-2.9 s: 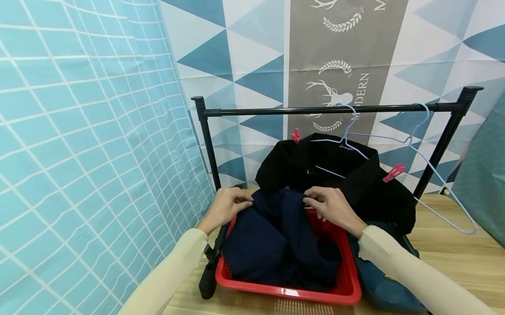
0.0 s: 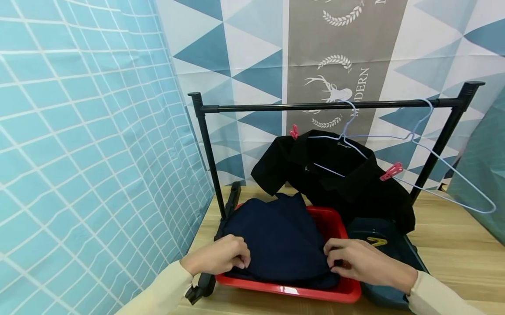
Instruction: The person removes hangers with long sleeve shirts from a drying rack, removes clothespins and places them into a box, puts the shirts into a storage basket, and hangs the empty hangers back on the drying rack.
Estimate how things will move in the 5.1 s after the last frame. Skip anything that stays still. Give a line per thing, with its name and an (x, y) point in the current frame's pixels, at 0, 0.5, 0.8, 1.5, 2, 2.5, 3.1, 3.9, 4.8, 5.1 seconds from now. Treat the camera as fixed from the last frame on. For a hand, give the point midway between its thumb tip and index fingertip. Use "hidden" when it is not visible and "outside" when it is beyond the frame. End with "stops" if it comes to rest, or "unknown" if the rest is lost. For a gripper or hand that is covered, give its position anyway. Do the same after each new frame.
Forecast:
navy blue shirt: (280, 243) (281, 245) (282, 244) (283, 242) (286, 244) (285, 244) (290, 248) (286, 250) stops
left hand: (241, 270) (245, 284) (248, 281) (250, 212) (259, 216) (252, 226) (250, 276) (247, 280) (228, 242) (222, 243)
right hand: (329, 274) (327, 284) (325, 273) (304, 214) (299, 212) (311, 223) (326, 288) (315, 285) (331, 254) (337, 250)

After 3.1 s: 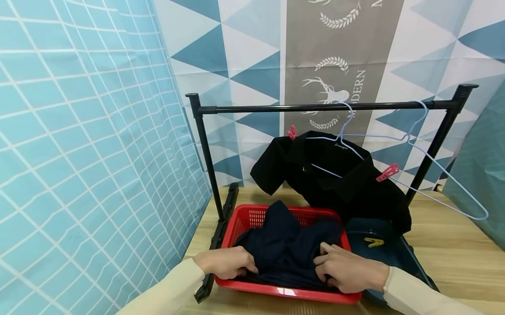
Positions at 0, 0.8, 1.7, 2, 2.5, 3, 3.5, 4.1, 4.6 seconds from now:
left hand: (248, 277) (245, 281) (226, 243) (220, 244) (219, 251) stops
right hand: (323, 289) (313, 285) (329, 255) (335, 251) (338, 247) (345, 239) (360, 219) (388, 198) (397, 191)

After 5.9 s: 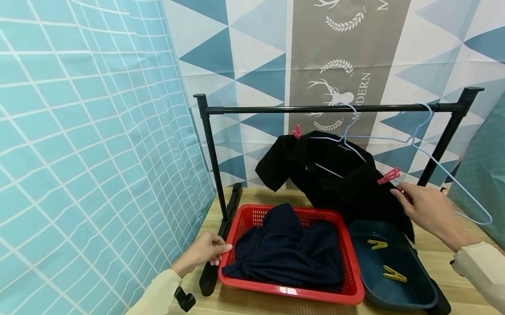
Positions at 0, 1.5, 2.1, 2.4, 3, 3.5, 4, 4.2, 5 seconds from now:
black collared shirt: (338, 181) (312, 179) (293, 229) (290, 241) (288, 250) stops
light blue wire hanger: (344, 140) (308, 118) (294, 171) (286, 192) (283, 219) (287, 216) (290, 212) (290, 213) (288, 218)
pink clothespin: (389, 176) (377, 153) (358, 197) (347, 215) (342, 234) stops
pink clothespin: (297, 131) (240, 121) (232, 179) (229, 202) (235, 233) (242, 226) stops
right hand: (395, 198) (380, 172) (364, 216) (356, 232) (349, 250) stops

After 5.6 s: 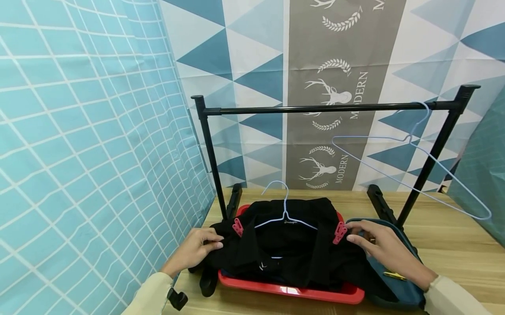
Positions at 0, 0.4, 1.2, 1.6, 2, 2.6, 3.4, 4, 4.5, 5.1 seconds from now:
pink clothespin: (340, 233) (340, 233) (340, 237) (340, 235) (344, 231) (345, 227) (355, 228) (364, 232) (374, 235) (383, 240)
right hand: (344, 235) (340, 231) (340, 234) (343, 231) (347, 226) (347, 223) (357, 225) (366, 229) (375, 233) (382, 238)

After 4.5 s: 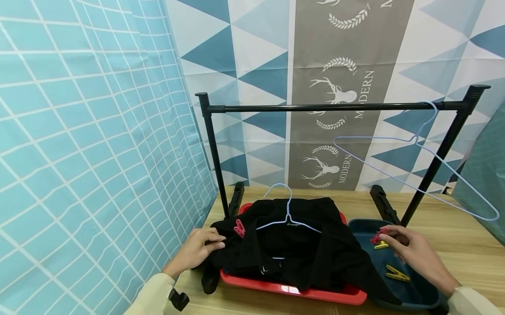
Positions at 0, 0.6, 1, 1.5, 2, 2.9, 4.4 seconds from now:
pink clothespin: (378, 236) (386, 241) (394, 244) (396, 247) (395, 252) hidden (388, 263)
right hand: (378, 234) (386, 239) (390, 244) (389, 252) (388, 258) (381, 256) (337, 225)

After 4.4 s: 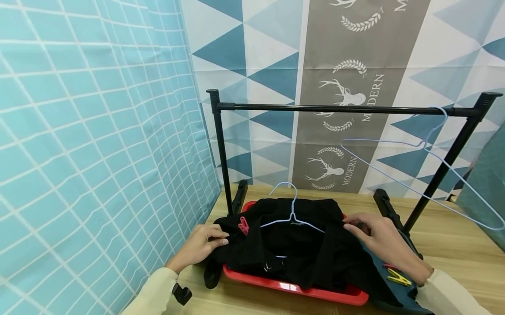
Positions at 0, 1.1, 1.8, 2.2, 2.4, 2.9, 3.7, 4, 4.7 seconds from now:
black collared shirt: (294, 247) (293, 249) (293, 250) (292, 253) (292, 255) (291, 259) stops
right hand: (342, 227) (294, 225) (269, 221) (247, 226) (242, 226) (234, 231) (231, 237) (231, 236) (232, 231)

